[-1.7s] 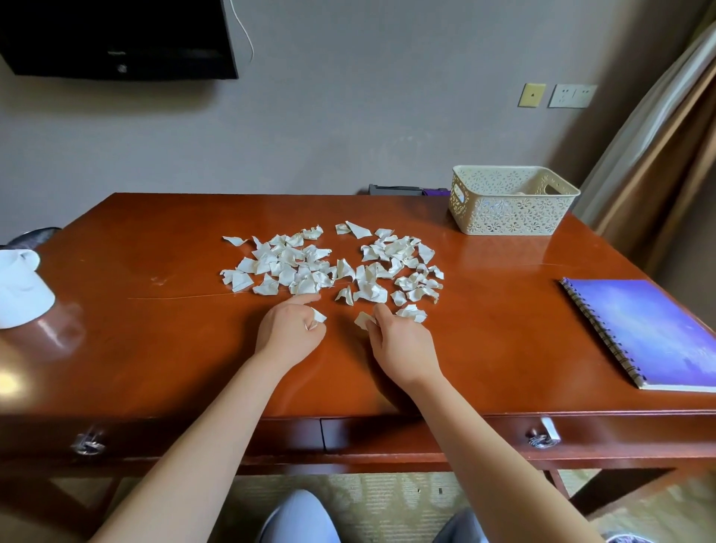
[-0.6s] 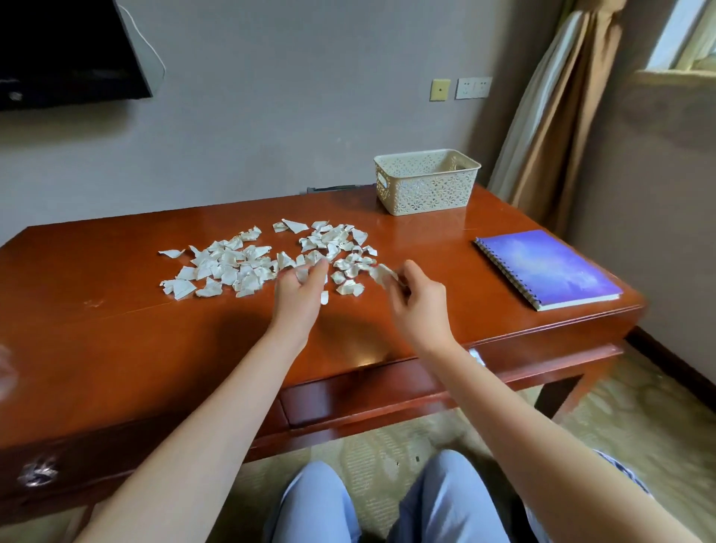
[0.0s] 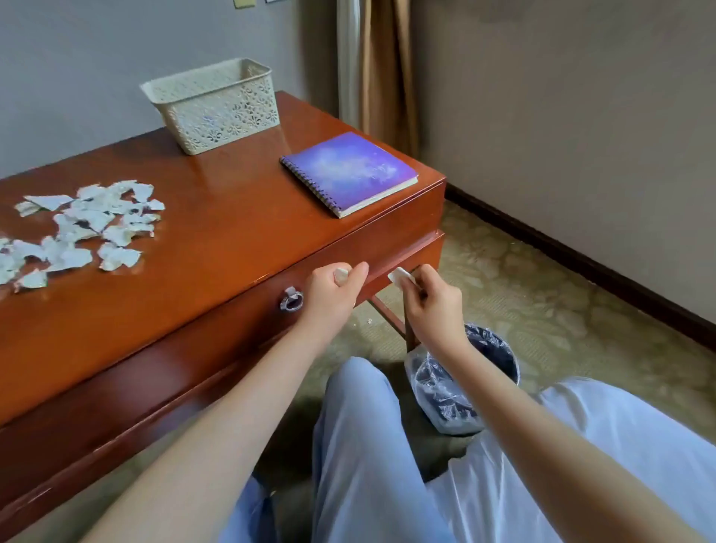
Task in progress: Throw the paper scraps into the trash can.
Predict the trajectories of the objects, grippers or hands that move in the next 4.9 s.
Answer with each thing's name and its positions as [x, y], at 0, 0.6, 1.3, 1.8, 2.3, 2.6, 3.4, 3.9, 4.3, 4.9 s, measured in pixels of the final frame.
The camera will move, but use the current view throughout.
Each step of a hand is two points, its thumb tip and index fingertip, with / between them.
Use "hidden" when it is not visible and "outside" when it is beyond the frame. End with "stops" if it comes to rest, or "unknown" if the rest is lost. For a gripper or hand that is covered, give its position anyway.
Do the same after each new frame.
handful of white paper scraps: [340, 275] [433, 302] [450, 325] [464, 337] [477, 363] [477, 363] hidden hidden hidden hidden
handful of white paper scraps: [402, 278] [485, 318] [469, 354] [483, 362] [483, 362] [483, 362] hidden hidden hidden hidden
handful of white paper scraps: hidden hidden hidden hidden hidden hidden [61, 256] [61, 256] [61, 256] [69, 281]
left hand: [363, 265]/[341, 292] [443, 300]/[432, 306] [451, 319]/[446, 320] [468, 331]/[460, 329] [478, 354]/[477, 332] [472, 332]/[469, 318] [342, 306]/[340, 276] [117, 271]/[109, 246] [50, 282]/[18, 250] [61, 280]/[63, 255]
right hand: [405, 279]/[415, 295] [489, 315]/[495, 325] [479, 349]/[477, 348] [496, 346]/[497, 334] [510, 346]/[509, 339] [495, 336]/[497, 331] [392, 291]/[393, 274] [189, 255]/[188, 229] [106, 258]/[117, 224] [102, 280]/[103, 266]

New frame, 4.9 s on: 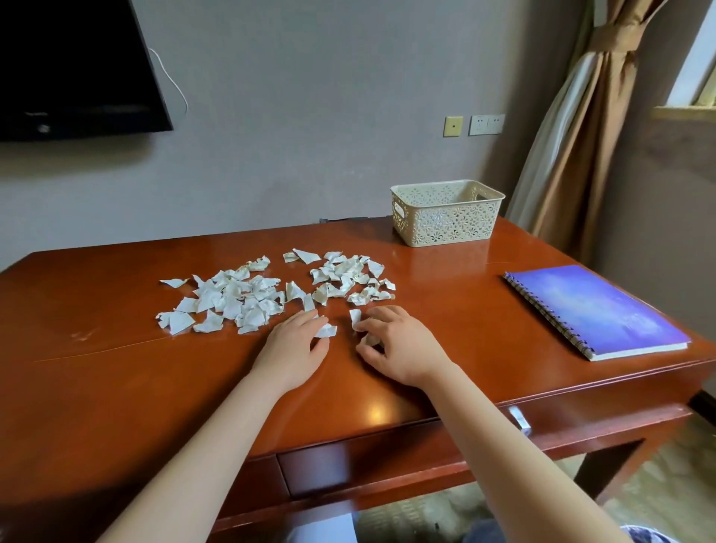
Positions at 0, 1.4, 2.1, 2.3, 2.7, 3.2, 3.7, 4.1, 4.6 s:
handful of white paper scraps: [323, 330] [314, 339] [437, 358] [539, 393] [670, 477] [673, 510] [669, 521] outside outside
handful of white paper scraps: [361, 326] [391, 337] [533, 373] [634, 420] outside outside outside outside outside
left hand: [327, 331]/[328, 309] [330, 324]/[318, 330] [462, 344]/[446, 356] [565, 386]/[538, 396] [691, 474]/[666, 476] [689, 508]/[661, 499] [684, 521]/[661, 512] outside outside
right hand: [359, 343]/[355, 328] [377, 329]/[396, 342] [498, 352]/[526, 376] [593, 390]/[614, 419] outside outside outside outside outside

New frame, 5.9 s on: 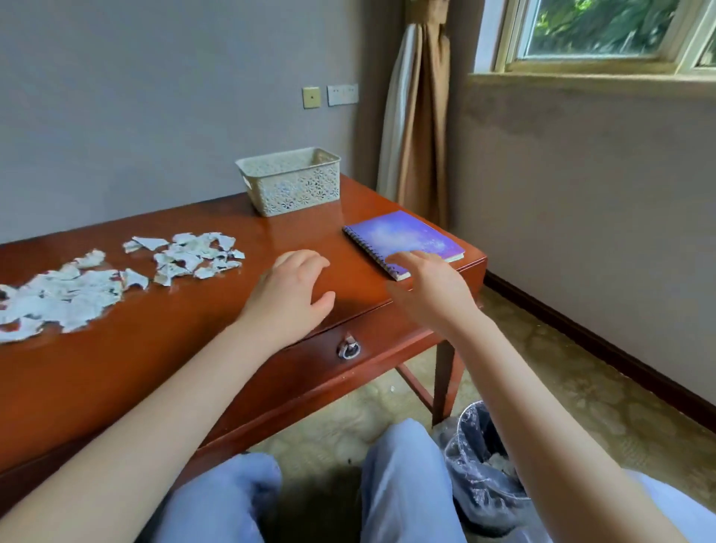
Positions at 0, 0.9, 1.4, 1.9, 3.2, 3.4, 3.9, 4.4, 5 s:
handful of white paper scraps: [169, 271] [169, 271] [174, 256] [179, 260] [160, 270] [155, 267] [167, 275] [269, 286] [471, 353]
handful of white paper scraps: [215, 268] [215, 268] [218, 273] [238, 272] [199, 256] [201, 261] [218, 261] [332, 272] [528, 357]
left hand: [332, 288]/[328, 258] [151, 296]/[137, 271] [183, 256]/[169, 236] [189, 260]/[192, 259] [157, 265]/[159, 278] [156, 264]/[153, 258] [178, 264]/[178, 278] [290, 274]/[282, 291] [486, 351]/[471, 359]
right hand: [392, 278]/[386, 256] [195, 283]/[211, 246] [208, 270]/[213, 266] [230, 271]/[229, 247] [183, 256]/[193, 243] [186, 266]/[197, 263] [202, 262]/[218, 267] [315, 262]/[331, 275] [512, 346]/[518, 358]

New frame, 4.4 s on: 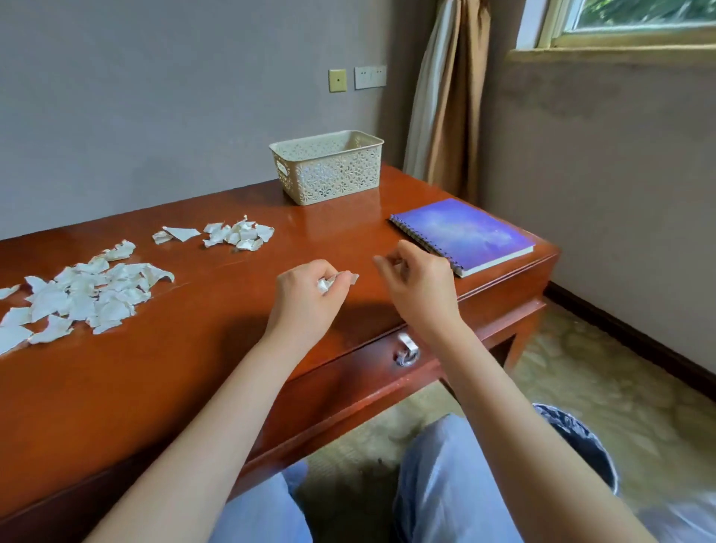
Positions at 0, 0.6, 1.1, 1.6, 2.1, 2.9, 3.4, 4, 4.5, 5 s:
handful of white paper scraps: [326, 284] [545, 359] [535, 379] [550, 394] [585, 443] [593, 427] hidden hidden hidden hidden
handful of white paper scraps: [401, 268] [614, 366] [582, 412] [572, 445] [572, 445] [572, 445] hidden hidden hidden hidden
handful of white paper scraps: [252, 235] [252, 235] [252, 235] [252, 235] [252, 235] [252, 235] [252, 235] [252, 235] [252, 235] [235, 234]
left hand: [348, 270]/[338, 290] [560, 358]/[542, 366] [545, 371]/[532, 375] [556, 385]/[542, 385] [592, 441]/[579, 427] [576, 379]/[566, 361] [538, 319]/[531, 288] [283, 276]/[271, 246] [199, 275]/[190, 251] [212, 227]/[198, 214]
right hand: [376, 256]/[394, 271] [589, 353]/[596, 366] [577, 402]/[583, 410] [578, 418]/[581, 417] [623, 422]/[624, 421] [617, 396]/[617, 389] [574, 321]/[574, 295] [345, 274]/[337, 246] [252, 263]/[257, 236] [239, 240]/[234, 222]

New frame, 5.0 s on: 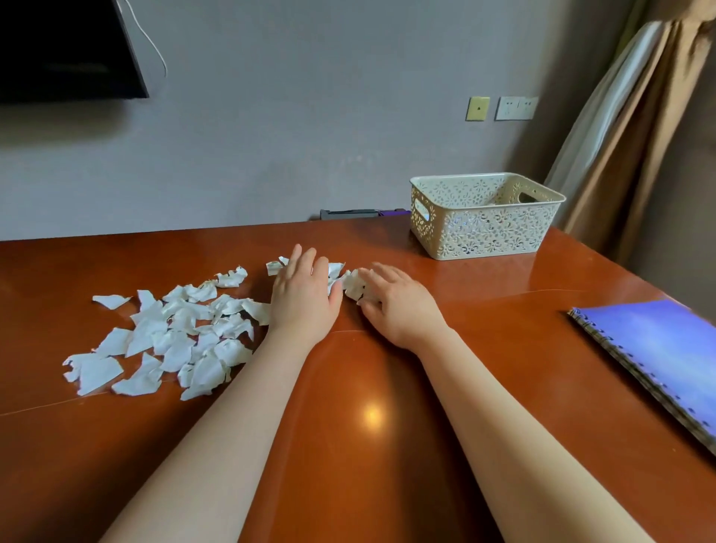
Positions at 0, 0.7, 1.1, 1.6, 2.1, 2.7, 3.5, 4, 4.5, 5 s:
handful of white paper scraps: [333, 277] [359, 296] [369, 294] [352, 313] [354, 317] [343, 315] [478, 443] outside outside outside
handful of white paper scraps: [358, 287] [413, 307] [397, 312] [418, 328] [425, 332] [428, 334] [677, 498] outside outside outside
left hand: [337, 276]/[323, 254] [365, 296]/[362, 279] [371, 297]/[383, 271] [374, 319]/[361, 292] [372, 306]/[362, 302] [363, 301]/[349, 318] [561, 480]/outside outside outside outside
right hand: [364, 299]/[361, 271] [415, 313]/[420, 306] [394, 325]/[387, 301] [398, 338]/[400, 289] [407, 324]/[429, 337] [419, 321]/[447, 350] [660, 478]/outside outside outside outside

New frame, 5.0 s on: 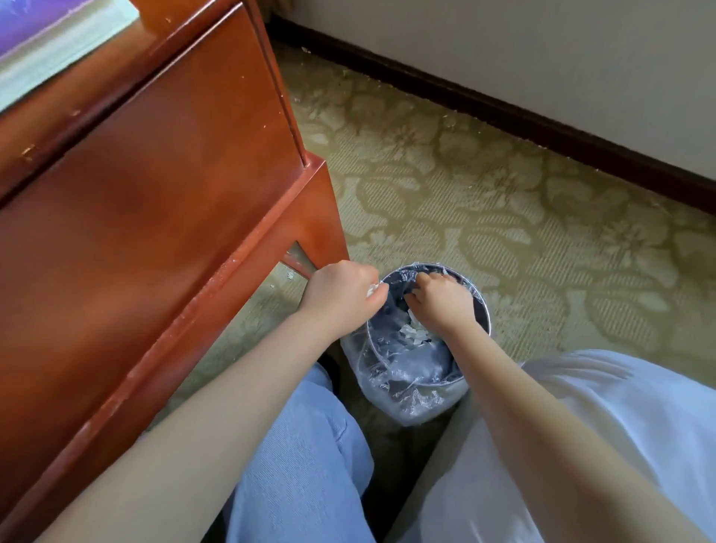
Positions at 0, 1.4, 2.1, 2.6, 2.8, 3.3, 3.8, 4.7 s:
handful of white paper scraps: [373, 289] [419, 323] [419, 323] hidden hidden hidden hidden hidden
handful of white paper scraps: [416, 302] [432, 324] [432, 324] hidden hidden hidden hidden hidden
left hand: [383, 277]/[358, 292] [429, 291]/[425, 269] [276, 317]/[250, 221] unknown
right hand: [412, 291]/[422, 291] [486, 285]/[490, 270] [382, 274]/[384, 189] unknown

